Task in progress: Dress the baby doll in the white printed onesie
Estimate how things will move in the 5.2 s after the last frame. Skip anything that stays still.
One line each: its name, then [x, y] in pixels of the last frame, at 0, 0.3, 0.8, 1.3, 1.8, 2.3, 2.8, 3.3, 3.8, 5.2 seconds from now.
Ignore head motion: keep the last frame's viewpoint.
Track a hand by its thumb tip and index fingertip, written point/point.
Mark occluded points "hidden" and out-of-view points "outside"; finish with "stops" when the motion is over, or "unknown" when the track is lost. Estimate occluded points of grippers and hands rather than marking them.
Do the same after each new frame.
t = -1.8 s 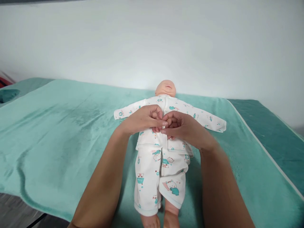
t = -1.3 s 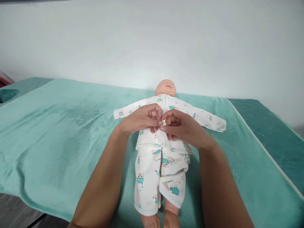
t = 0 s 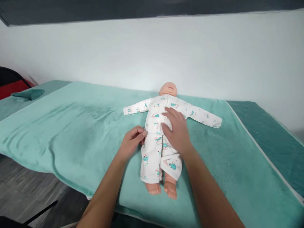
left hand: [147, 131]/[145, 137] [135, 120]/[133, 115] [125, 111]/[127, 105] [123, 118]/[123, 108] [140, 177]/[146, 166] [153, 181]/[156, 170] [153, 183]/[158, 179] [150, 181]/[148, 167] [149, 183]/[153, 170] [161, 190]/[167, 191]
right hand: [165, 123]/[161, 116] [184, 139]/[179, 135] [215, 120]/[217, 116] [210, 126]/[211, 122] [175, 186]/[174, 179] [184, 185]/[180, 186] [185, 186]/[185, 184] [179, 184]/[179, 185] [167, 190]/[170, 177] [176, 190]/[183, 180]

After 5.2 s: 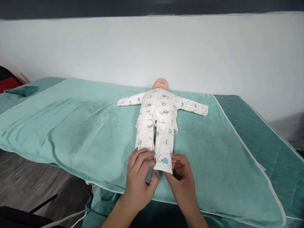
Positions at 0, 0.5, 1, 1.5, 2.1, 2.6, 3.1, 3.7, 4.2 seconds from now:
left hand: [151, 166]/[156, 165] [143, 125]/[145, 119] [135, 120]/[138, 122] [133, 113]/[136, 114] [127, 108]/[127, 102] [135, 106]/[137, 107] [147, 106]/[148, 104] [143, 106]/[145, 104] [142, 109]/[143, 109]
right hand: [164, 166]/[170, 158] [169, 129]/[167, 127] [174, 112]/[173, 116] [174, 122]/[174, 125] [197, 110]/[196, 111] [193, 112]/[193, 113] [175, 112]/[172, 118] [176, 113]/[176, 112] [180, 118]/[179, 115]

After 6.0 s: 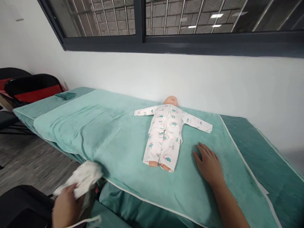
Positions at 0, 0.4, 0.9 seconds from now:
crumpled white garment: [82, 179] [128, 138] [144, 132]
left hand: [90, 186]/[88, 180] [124, 146]/[121, 139] [141, 127]/[141, 121]
right hand: [195, 151]/[196, 145] [196, 151]/[195, 144] [133, 167]/[161, 121]

